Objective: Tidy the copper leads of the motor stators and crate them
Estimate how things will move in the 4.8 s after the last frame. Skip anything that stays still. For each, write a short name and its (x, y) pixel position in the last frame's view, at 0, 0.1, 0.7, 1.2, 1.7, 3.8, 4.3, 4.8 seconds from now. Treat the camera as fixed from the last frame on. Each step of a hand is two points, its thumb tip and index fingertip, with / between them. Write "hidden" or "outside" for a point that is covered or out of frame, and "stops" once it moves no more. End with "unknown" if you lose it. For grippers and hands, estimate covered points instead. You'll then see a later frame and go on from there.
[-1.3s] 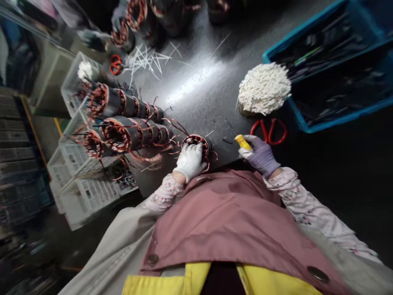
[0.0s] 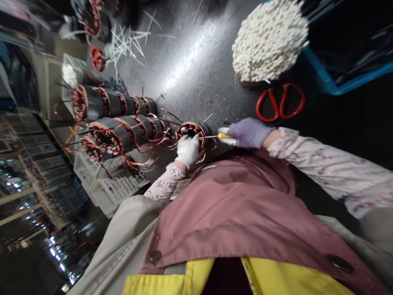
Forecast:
yellow-handled screwdriver: (221, 136) (211, 137) (235, 139) (227, 133) (228, 135) (246, 136) (243, 135) (235, 126)
copper-wound motor stator: (192, 137) (193, 136) (191, 138) (190, 141) (192, 142) (179, 133) stops
stack of copper-wound stators: hidden hidden hidden hidden hidden outside outside (181, 93)
left hand: (203, 148)/(198, 138) (202, 149)/(198, 142) (202, 147)/(192, 140) (201, 150)/(193, 144) (199, 155)/(196, 145) outside unknown
right hand: (221, 142)/(221, 136) (212, 142)/(214, 137) (235, 141)/(235, 138) (225, 136)/(227, 134) (226, 137)/(228, 136) (246, 138)/(239, 135) (242, 138)/(235, 136) (236, 129)/(229, 121)

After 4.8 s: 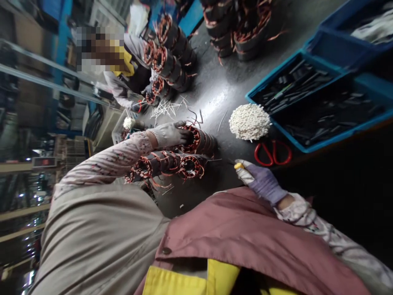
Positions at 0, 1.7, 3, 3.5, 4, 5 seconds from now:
yellow-handled screwdriver: (238, 166) (223, 161) (205, 144) (225, 158) (223, 152) (220, 155)
stack of copper-wound stators: (198, 140) (194, 140) (191, 140) (191, 140) (192, 141) (188, 138)
left hand: (180, 141)/(186, 142) (192, 153)/(189, 145) (191, 155)/(189, 149) (191, 151)/(187, 146) (193, 154)/(188, 148) (187, 149)/(182, 143)
right hand: (237, 168)/(233, 161) (222, 164)/(223, 159) (204, 148)/(207, 146) (224, 160)/(225, 159) (220, 155)/(223, 156) (218, 156)/(218, 156)

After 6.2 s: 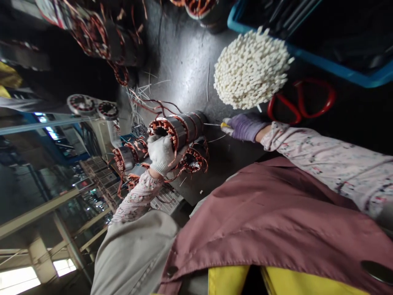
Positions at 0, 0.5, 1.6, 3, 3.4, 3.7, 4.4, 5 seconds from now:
yellow-handled screwdriver: (223, 125) (199, 122) (237, 142) (279, 138) (272, 122) (279, 128) (277, 132) (307, 137)
stack of copper-wound stators: (178, 132) (175, 131) (165, 131) stops
copper-wound motor stator: (206, 11) (206, 11) hidden (225, 145) (224, 145) (224, 144) (231, 150) (236, 144)
right hand: (221, 128)/(225, 125) (199, 129)/(202, 126) (234, 144)/(230, 144) (275, 142)/(271, 136) (269, 127)/(265, 124) (279, 133)/(274, 130) (278, 136)/(272, 126) (309, 144)/(298, 130)

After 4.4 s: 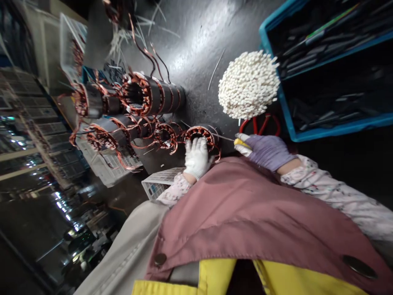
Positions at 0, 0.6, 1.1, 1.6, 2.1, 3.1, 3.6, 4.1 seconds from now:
yellow-handled screwdriver: (238, 142) (249, 155) (239, 165) (224, 152) (240, 161) (243, 149) (224, 151) (217, 129)
copper-wound motor stator: (202, 142) (208, 139) (205, 133) (204, 130) (198, 127) (197, 130) (197, 127) (195, 121)
left hand: (210, 156)/(204, 140) (211, 149)/(215, 142) (205, 144)/(212, 137) (203, 144)/(207, 137) (201, 141)/(200, 130) (200, 143)/(200, 133) (202, 143)/(207, 132) (181, 125)/(188, 115)
right hand: (237, 145)/(237, 136) (249, 157)/(249, 146) (238, 160)/(241, 148) (218, 146)/(220, 142) (230, 154)/(230, 151) (232, 145)/(236, 145) (222, 130)/(224, 120) (224, 124)/(227, 111)

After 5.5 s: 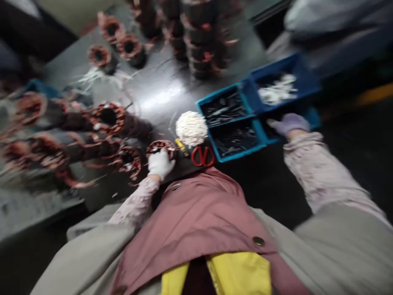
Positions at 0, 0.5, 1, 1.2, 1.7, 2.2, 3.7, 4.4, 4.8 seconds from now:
copper-wound motor stator: (161, 153) (173, 151) (170, 153) (170, 153) (170, 153) (170, 153) (170, 153) (171, 156) (171, 157)
small black insulating sleeve: hidden hidden hidden (201, 164) (182, 154) (191, 157) (182, 154) hidden hidden
left hand: (177, 158)/(168, 154) (181, 160)/(176, 153) stops

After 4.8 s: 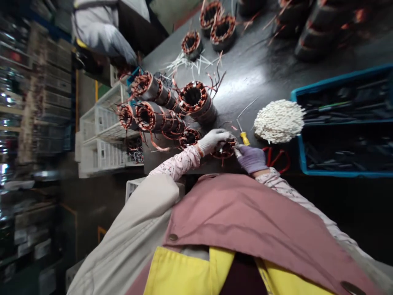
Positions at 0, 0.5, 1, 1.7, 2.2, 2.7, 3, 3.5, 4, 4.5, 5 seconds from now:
yellow-handled screwdriver: (244, 137) (244, 137) (244, 137) (244, 137) (244, 137) (244, 137) (244, 137) (244, 137) (251, 154) (253, 160) (252, 162)
left hand: (230, 133)/(231, 137) (234, 146)/(233, 145) (235, 147)/(230, 150) (224, 155)/(222, 152) (227, 157)/(226, 153) (229, 157)/(230, 153) (229, 157)/(231, 155) (229, 150)/(233, 144) (221, 150)/(225, 147) stops
right hand: (234, 148)/(234, 148) (235, 149)/(234, 147) (235, 149)/(232, 148) (232, 150)/(231, 149) (246, 137)/(247, 136) (232, 147)/(238, 149) (240, 151)/(241, 152) (264, 156)/(266, 150) (251, 161)/(254, 155) (253, 165)/(254, 161) (252, 167)/(253, 162)

